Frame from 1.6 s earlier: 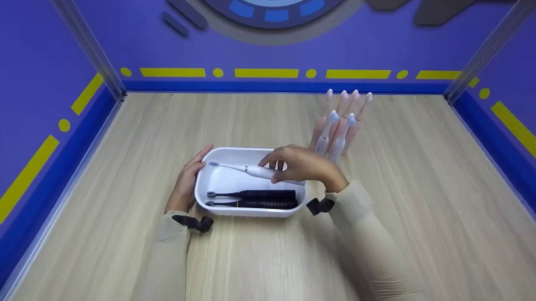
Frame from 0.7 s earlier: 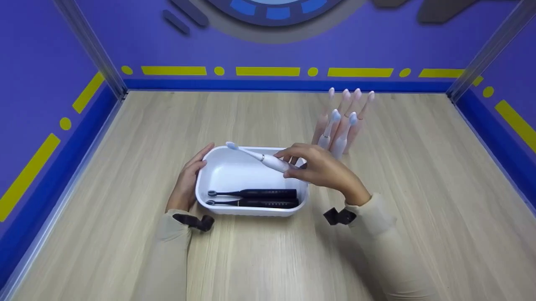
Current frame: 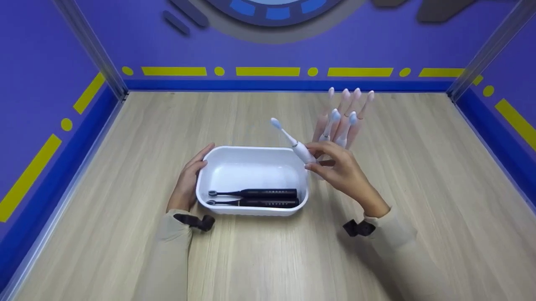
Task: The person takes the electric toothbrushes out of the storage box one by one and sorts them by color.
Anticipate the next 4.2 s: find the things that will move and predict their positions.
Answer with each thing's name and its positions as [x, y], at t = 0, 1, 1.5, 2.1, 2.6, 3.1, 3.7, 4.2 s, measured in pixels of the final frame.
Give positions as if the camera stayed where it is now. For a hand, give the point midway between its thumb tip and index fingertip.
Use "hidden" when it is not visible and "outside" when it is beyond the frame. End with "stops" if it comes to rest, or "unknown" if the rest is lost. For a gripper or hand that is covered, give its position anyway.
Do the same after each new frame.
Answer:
white electric toothbrush: [299, 149] [348, 143] [359, 142] [357, 144] stops
right hand: [309, 162] [348, 155] [360, 151] [357, 152] [353, 154] [354, 155] [352, 154] [356, 152]

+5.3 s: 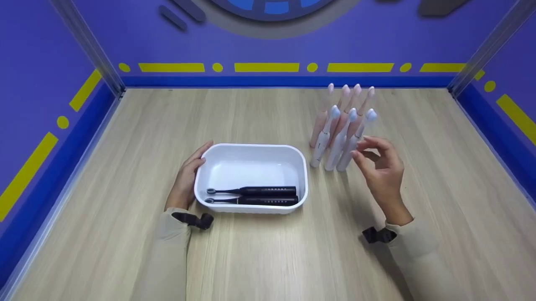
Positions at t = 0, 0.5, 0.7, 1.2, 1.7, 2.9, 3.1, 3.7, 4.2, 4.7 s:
right hand: [361, 149] [330, 158] [316, 158] [287, 159] [267, 168] [253, 187] [253, 190] [255, 195] stops

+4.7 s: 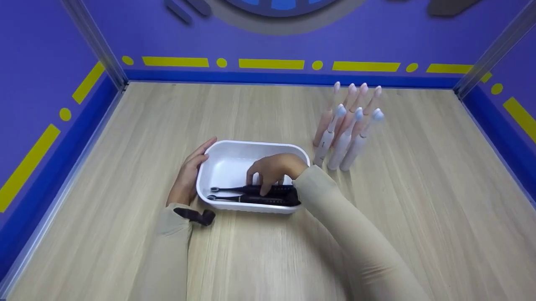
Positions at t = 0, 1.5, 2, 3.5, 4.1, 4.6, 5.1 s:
black electric toothbrush: [255, 189] [253, 173] [257, 160] [314, 144] [330, 147] [328, 155] [328, 160]
right hand: [259, 194] [259, 178] [261, 166] [316, 153] [331, 156] [329, 164] [329, 167]

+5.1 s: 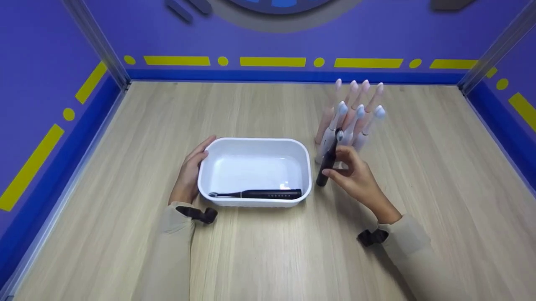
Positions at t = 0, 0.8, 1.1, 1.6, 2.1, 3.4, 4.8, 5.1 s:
right hand: [331, 165] [332, 167] [332, 168] [332, 168] [332, 167] [347, 163] [295, 176] [283, 178]

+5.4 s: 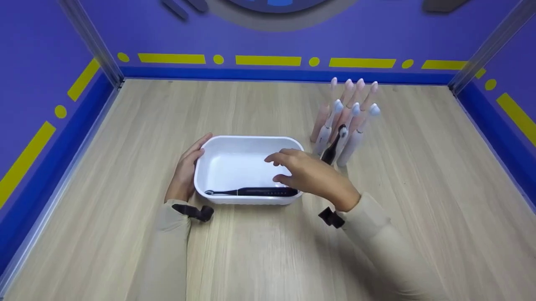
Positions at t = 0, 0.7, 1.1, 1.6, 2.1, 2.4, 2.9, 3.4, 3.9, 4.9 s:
black electric toothbrush with gold ring: [251, 191] [251, 191] [251, 191] [251, 191] [252, 192] [252, 191] [252, 188] [251, 187] [247, 181] [248, 174]
right hand: [274, 175] [263, 179] [254, 184] [256, 189] [261, 194] [263, 196] [262, 193] [262, 193] [258, 187] [259, 182]

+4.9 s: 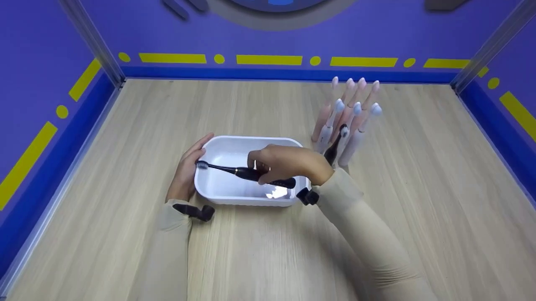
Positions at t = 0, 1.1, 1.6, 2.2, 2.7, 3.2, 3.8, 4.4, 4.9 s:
black electric toothbrush with gold ring: [249, 174] [269, 170] [285, 170] [303, 166] [317, 168] [337, 164] [357, 155] [349, 155] [344, 157]
right hand: [260, 182] [277, 179] [290, 178] [309, 176] [320, 177] [339, 174] [357, 167] [349, 165] [344, 166]

